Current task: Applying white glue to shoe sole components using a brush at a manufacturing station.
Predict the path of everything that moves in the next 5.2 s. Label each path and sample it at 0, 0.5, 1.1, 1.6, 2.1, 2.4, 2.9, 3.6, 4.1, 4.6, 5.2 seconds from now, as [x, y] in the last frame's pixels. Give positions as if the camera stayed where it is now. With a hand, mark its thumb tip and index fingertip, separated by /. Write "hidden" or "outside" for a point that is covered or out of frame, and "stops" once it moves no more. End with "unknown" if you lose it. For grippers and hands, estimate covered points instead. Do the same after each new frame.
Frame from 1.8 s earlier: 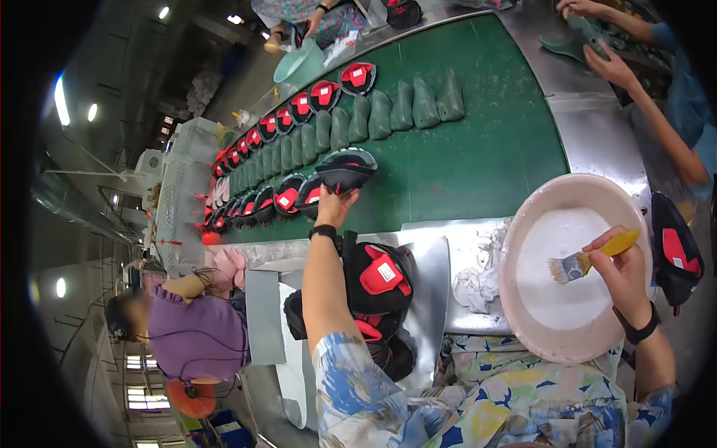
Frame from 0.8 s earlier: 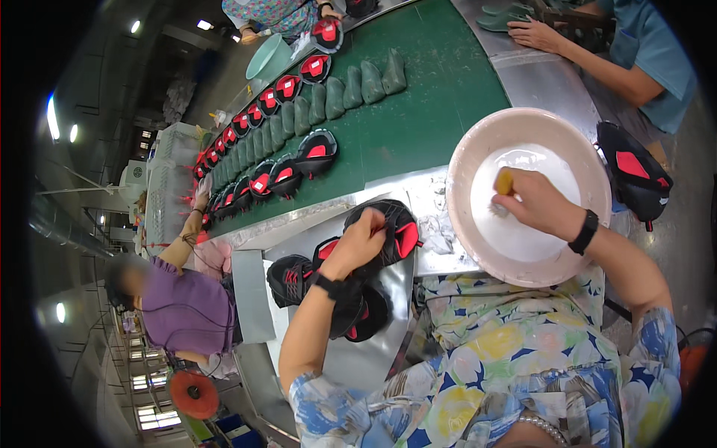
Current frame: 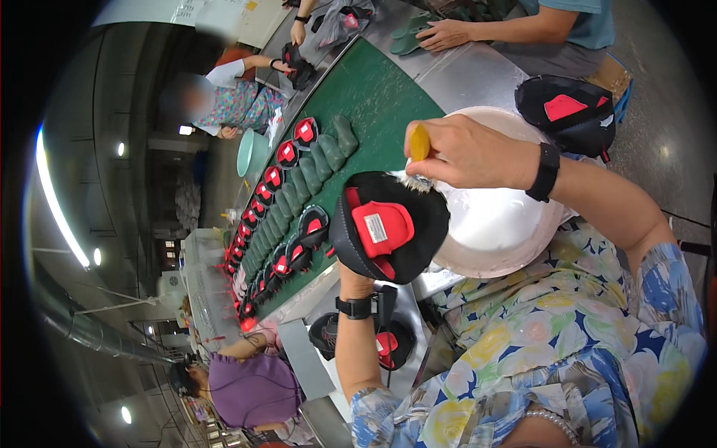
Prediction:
yellow-handled glue brush: [419, 157] [447, 182] [451, 243] [438, 244] [452, 187] [444, 188] [454, 222] [502, 158] [483, 171] [485, 175] [479, 112]
black and red shoe upper: [389, 226] [369, 209] [430, 255] [443, 256] [444, 251] [438, 250] [395, 231] [329, 211] stops
black and red shoe upper: hidden hidden hidden [386, 186] [386, 186] [386, 186] [386, 186] [386, 186] [384, 190] [413, 221] [393, 200]
left hand: [376, 233]/[357, 203] [378, 230]/[356, 219] [404, 234]/[425, 220] [418, 232]/[448, 221] [407, 244]/[427, 226] [404, 257]/[413, 239] [388, 252]/[380, 238] [329, 223]/[323, 216] [382, 196]/[366, 193] [416, 261]/[411, 249] [370, 208]/[353, 189]
right hand: [415, 170]/[421, 154] [436, 181]/[447, 185] [449, 237]/[441, 232] [434, 243]/[425, 235] [454, 203]/[456, 190] [447, 199]/[452, 180] [455, 232]/[457, 220] [501, 157]/[502, 152] [483, 174]/[487, 167] [485, 183]/[488, 175] [478, 125]/[480, 117]

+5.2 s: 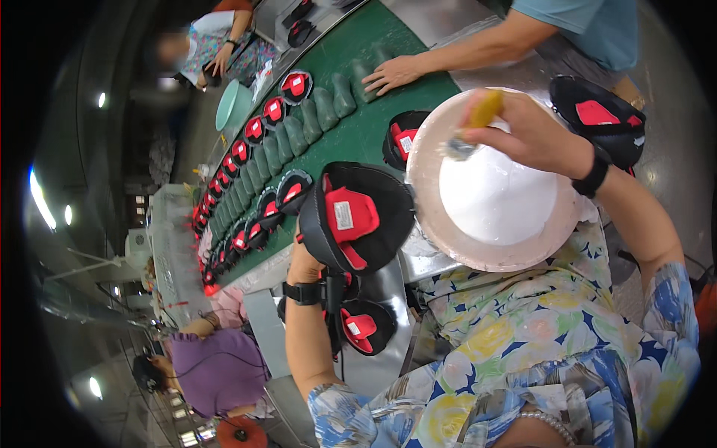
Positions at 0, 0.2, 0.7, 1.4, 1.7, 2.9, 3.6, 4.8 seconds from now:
yellow-handled glue brush: [475, 123] [450, 121] [474, 160] [438, 175] [469, 168] [507, 153] [504, 162] [516, 129]
black and red shoe upper: [357, 217] [405, 199] [399, 172] [432, 233] [429, 239] [309, 172] [309, 182] [309, 182]
black and red shoe upper: hidden hidden hidden [361, 143] [361, 143] [361, 143] [392, 147] [443, 145]
left hand: [334, 205]/[319, 180] [365, 194]/[340, 166] [362, 193]/[332, 171] [390, 218]/[411, 204] [370, 220]/[388, 205] [308, 190]/[301, 180] [368, 153]/[357, 144] [425, 162]/[379, 140]
right hand: [470, 139]/[474, 128] [442, 135]/[453, 118] [461, 162]/[464, 163] [437, 190]/[439, 176] [469, 191]/[471, 180] [506, 153]/[508, 148] [500, 170]/[505, 163] [505, 128]/[511, 133]

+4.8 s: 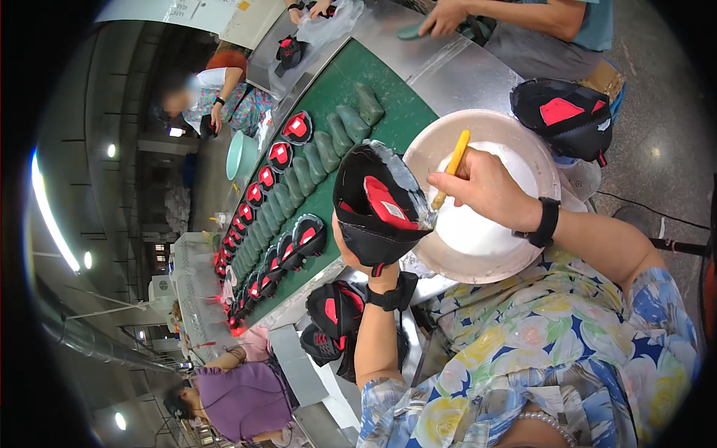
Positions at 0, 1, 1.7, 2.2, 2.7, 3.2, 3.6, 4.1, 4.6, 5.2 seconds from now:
yellow-handled glue brush: [449, 175] [444, 199] [472, 157] [477, 210] [500, 138] [500, 146] [493, 153] [478, 172] [507, 122] [487, 110]
black and red shoe upper: [381, 206] [434, 247] [429, 233] [402, 206] [329, 219] [320, 211] [316, 215] stops
black and red shoe upper: [382, 189] [382, 189] [382, 189] [382, 189] [382, 189] [382, 189] [382, 189] [399, 212] [372, 204] [414, 167]
left hand: [381, 216]/[339, 205] [417, 238]/[425, 213] [384, 225]/[394, 202] [385, 226]/[365, 205] [339, 233]/[336, 227] [333, 227]/[323, 220] [353, 195]/[348, 200] [420, 220]/[413, 219] [355, 223]/[356, 204] [401, 191]/[373, 175]
right hand: [434, 179]/[448, 178] [445, 216]/[443, 200] [468, 172]/[468, 160] [471, 227]/[472, 211] [497, 141]/[498, 134] [499, 147]/[500, 141] [490, 157]/[493, 151] [477, 183]/[480, 176] [506, 136]/[505, 127] [476, 110]/[489, 111]

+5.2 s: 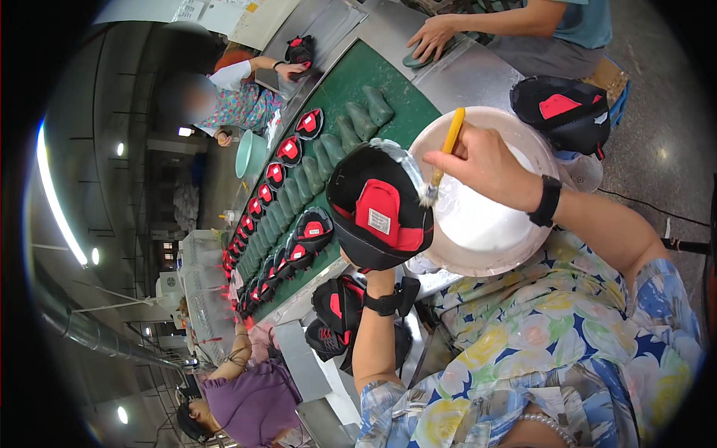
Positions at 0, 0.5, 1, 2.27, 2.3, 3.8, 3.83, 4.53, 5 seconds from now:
yellow-handled glue brush: [444, 155] [445, 167] [433, 192] [470, 172] [474, 172] [476, 182] [476, 177] [472, 135] [465, 137]
black and red shoe upper: [380, 206] [386, 229] [423, 244] [345, 221] [341, 219] [318, 220] stops
black and red shoe upper: [337, 302] [337, 302] [337, 302] [337, 302] [337, 302] [408, 262] [408, 261] [375, 248] [398, 206]
left hand: [370, 226]/[347, 209] [348, 236]/[368, 221] [393, 248]/[409, 223] [348, 236]/[340, 226] [343, 234]/[339, 225] [399, 283]/[402, 276] [399, 276]/[400, 269] [351, 249]/[350, 235] [387, 207]/[370, 193]
right hand: [430, 158]/[448, 153] [438, 179]/[442, 168] [432, 209]/[434, 194] [466, 173]/[470, 168] [470, 172]/[474, 168] [473, 193]/[477, 182] [473, 192]/[476, 180] [471, 147]/[473, 138] [453, 144]/[470, 142]

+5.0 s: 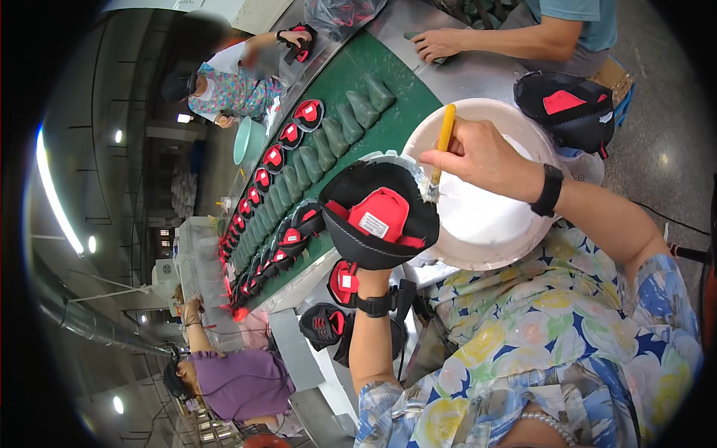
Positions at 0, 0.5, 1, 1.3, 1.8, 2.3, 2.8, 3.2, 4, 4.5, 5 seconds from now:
yellow-handled glue brush: [441, 150] [448, 161] [426, 200] [444, 174] [458, 179] [475, 156] [481, 160] [462, 190] [492, 135] [467, 136] [482, 136]
black and red shoe upper: [379, 213] [375, 218] [425, 240] [424, 248] [386, 231] [343, 216] [331, 208] [324, 208] stops
black and red shoe upper: [345, 282] [345, 282] [345, 282] [345, 282] [345, 282] [345, 282] [345, 282] [371, 272] [369, 241] [406, 194] [419, 203]
left hand: [367, 213]/[351, 199] [344, 223]/[345, 205] [401, 228]/[421, 209] [381, 242]/[391, 215] [373, 235]/[357, 215] [340, 229]/[337, 221] [322, 234]/[312, 227] [364, 278]/[348, 269] [359, 245]/[345, 224] [369, 201]/[353, 189] [372, 209]/[382, 191]
right hand: [427, 158]/[447, 155] [437, 172]/[443, 162] [420, 216]/[422, 198] [441, 191]/[444, 178] [451, 204]/[454, 187] [472, 161]/[476, 153] [479, 160]/[485, 157] [459, 197]/[463, 191] [488, 151]/[491, 138] [455, 141]/[470, 134] [476, 149]/[475, 137]

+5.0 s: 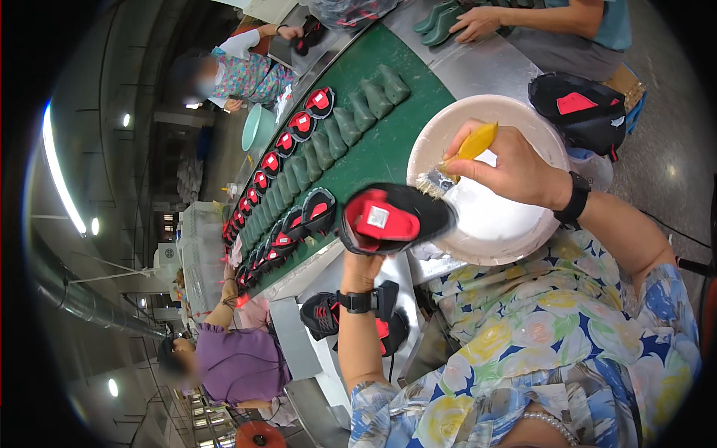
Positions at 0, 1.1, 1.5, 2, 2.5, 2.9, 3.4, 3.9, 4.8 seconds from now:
yellow-handled glue brush: [460, 158] [472, 171] [463, 210] [506, 156] [510, 152] [517, 156] [487, 168] [483, 203] [489, 139]
black and red shoe upper: [397, 218] [428, 226] [400, 208] [342, 190] [326, 201] stops
black and red shoe upper: [391, 330] [391, 330] [391, 330] [391, 330] [391, 330] [391, 330] [401, 271] [412, 264] [412, 174]
left hand: [357, 218]/[369, 199] [397, 222]/[389, 202] [381, 217]/[365, 204] [350, 201]/[345, 196] [326, 225]/[315, 215] [367, 311]/[354, 297] [386, 267]/[379, 262] [408, 281]/[414, 259] [412, 184]/[384, 168]
right hand: [452, 171]/[453, 158] [471, 189]/[476, 171] [462, 219]/[463, 205] [505, 155]/[508, 152] [510, 147]/[510, 143] [515, 153]/[514, 150] [485, 174]/[490, 168] [490, 208]/[487, 198] [479, 136]/[492, 141]

